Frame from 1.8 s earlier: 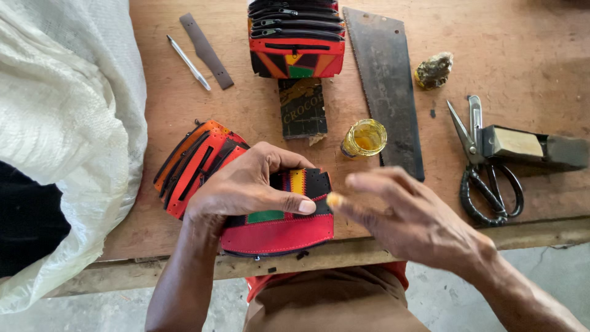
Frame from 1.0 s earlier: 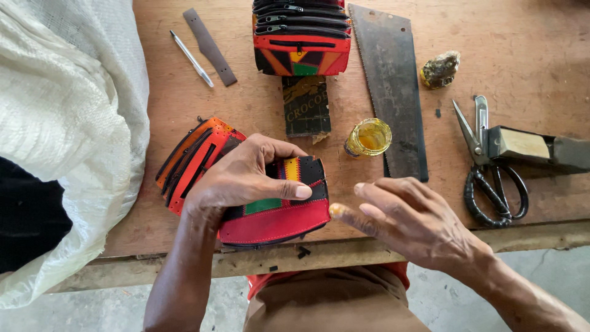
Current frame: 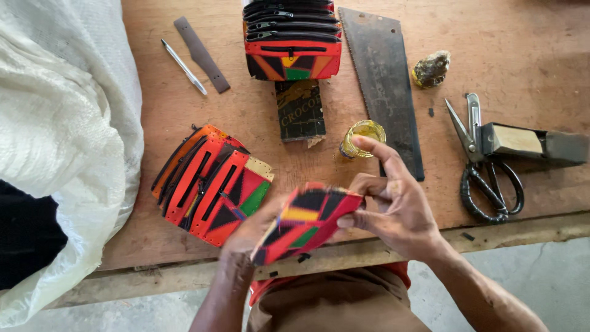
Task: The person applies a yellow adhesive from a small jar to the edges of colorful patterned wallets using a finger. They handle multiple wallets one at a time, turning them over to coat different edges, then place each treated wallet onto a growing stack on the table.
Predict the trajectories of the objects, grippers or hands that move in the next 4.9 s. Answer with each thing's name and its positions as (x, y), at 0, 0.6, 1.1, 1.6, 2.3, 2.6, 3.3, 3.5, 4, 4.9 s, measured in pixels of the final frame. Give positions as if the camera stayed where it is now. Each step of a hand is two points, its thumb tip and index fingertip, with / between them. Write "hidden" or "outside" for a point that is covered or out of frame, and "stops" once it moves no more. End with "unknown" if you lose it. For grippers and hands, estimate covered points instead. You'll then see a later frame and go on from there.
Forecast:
left hand: (298, 224)/(323, 190) (298, 199)/(301, 171) (302, 195)/(296, 173) (285, 209)/(287, 169) (292, 213)/(299, 190) (300, 212)/(303, 190) (304, 212)/(306, 190) (304, 211)/(306, 189) (303, 208)/(306, 186) (306, 225)/(314, 194)
right hand: (343, 224)/(359, 139) (337, 232)/(347, 161) (340, 230)/(338, 179) (378, 187)/(367, 142) (390, 191)/(396, 161) (415, 234)/(425, 154) (353, 226)/(337, 181) (352, 223)/(337, 192) (342, 246)/(322, 201) (385, 173)/(356, 145)

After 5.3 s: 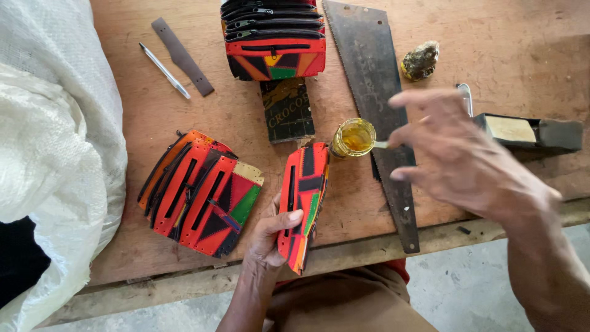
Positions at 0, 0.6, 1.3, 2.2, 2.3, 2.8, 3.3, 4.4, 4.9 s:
left hand: (299, 215)/(310, 188) (301, 217)/(311, 190) (296, 208)/(304, 181) (301, 214)/(308, 182) (296, 207)/(300, 174) (289, 201)/(292, 165) (284, 222)/(290, 172) (293, 199)/(290, 162) (292, 197)/(292, 159)
right hand: (395, 175)/(395, 139) (382, 247)/(341, 157) (342, 227)/(330, 182) (338, 208)/(332, 157) (331, 227)/(317, 182) (376, 181)/(370, 144) (374, 169)/(358, 140) (344, 230)/(315, 209) (349, 227)/(316, 214)

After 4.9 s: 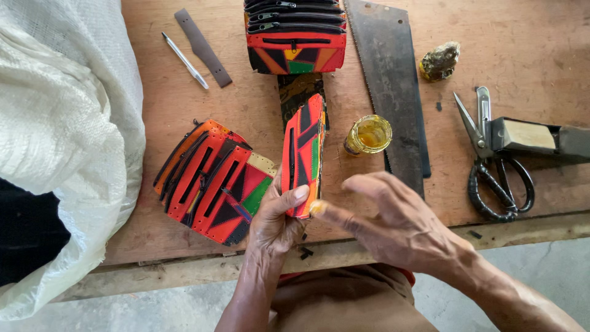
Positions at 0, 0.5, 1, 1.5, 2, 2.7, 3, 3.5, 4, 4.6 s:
left hand: (304, 190)/(304, 154) (305, 199)/(308, 157) (299, 212)/(287, 162) (295, 211)/(284, 162) (296, 207)/(285, 160) (295, 202)/(285, 157) (296, 200)/(285, 159) (296, 191)/(281, 148) (300, 184)/(282, 142) (281, 172)/(268, 145)
right hand: (358, 222)/(326, 206) (357, 199)/(330, 181) (372, 188)/(366, 142) (380, 176)/(354, 163) (373, 196)/(343, 181) (357, 212)/(333, 179) (359, 211)/(331, 182) (360, 231)/(325, 206) (369, 225)/(334, 204) (365, 221)/(347, 194)

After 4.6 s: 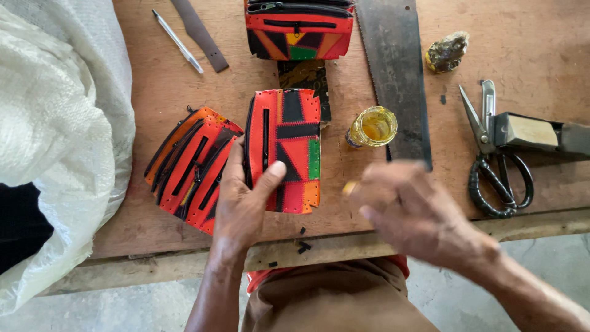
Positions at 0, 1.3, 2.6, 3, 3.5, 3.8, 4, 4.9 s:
left hand: (281, 167)/(267, 137) (306, 249)/(300, 212) (304, 234)/(292, 200) (303, 220)/(292, 191) (301, 194)/(288, 171) (302, 197)/(289, 172) (299, 190)/(288, 167) (240, 183)/(251, 166)
right hand: (368, 219)/(350, 191) (386, 245)/(380, 160) (360, 254)/(339, 184) (362, 256)/(342, 189) (366, 247)/(335, 221) (361, 229)/(334, 195) (364, 261)/(328, 235) (387, 168)/(375, 132)

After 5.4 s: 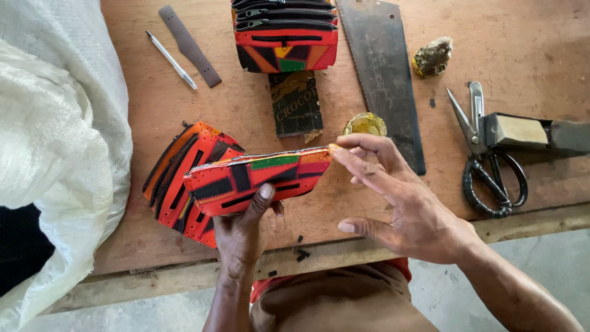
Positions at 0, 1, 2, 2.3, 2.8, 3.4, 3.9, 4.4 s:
left hand: (267, 186)/(258, 175) (267, 193)/(249, 170) (286, 195)/(284, 173) (286, 206)/(279, 184) (255, 185)/(239, 163) (283, 199)/(276, 169) (295, 189)/(293, 158) (300, 181)/(301, 158)
right hand: (343, 231)/(336, 153) (390, 180)/(382, 145) (342, 227)/(341, 151) (363, 263)/(326, 165) (410, 179)/(396, 116) (370, 171)/(350, 139) (414, 151)/(442, 96) (364, 243)/(354, 157)

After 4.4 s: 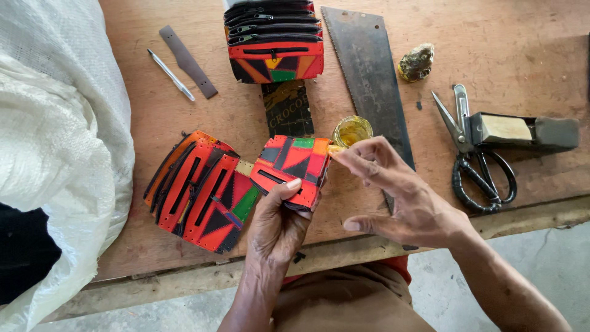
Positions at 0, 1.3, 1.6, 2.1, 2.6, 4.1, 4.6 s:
left hand: (292, 182)/(294, 161) (289, 178)/(289, 159) (289, 180)/(288, 156) (292, 186)/(288, 159) (287, 188)/(271, 160) stops
right hand: (351, 236)/(338, 155) (350, 190)/(323, 169) (339, 197)/(319, 180) (348, 194)/(343, 147) (348, 206)/(345, 164) (362, 188)/(331, 173) (374, 184)/(335, 176)

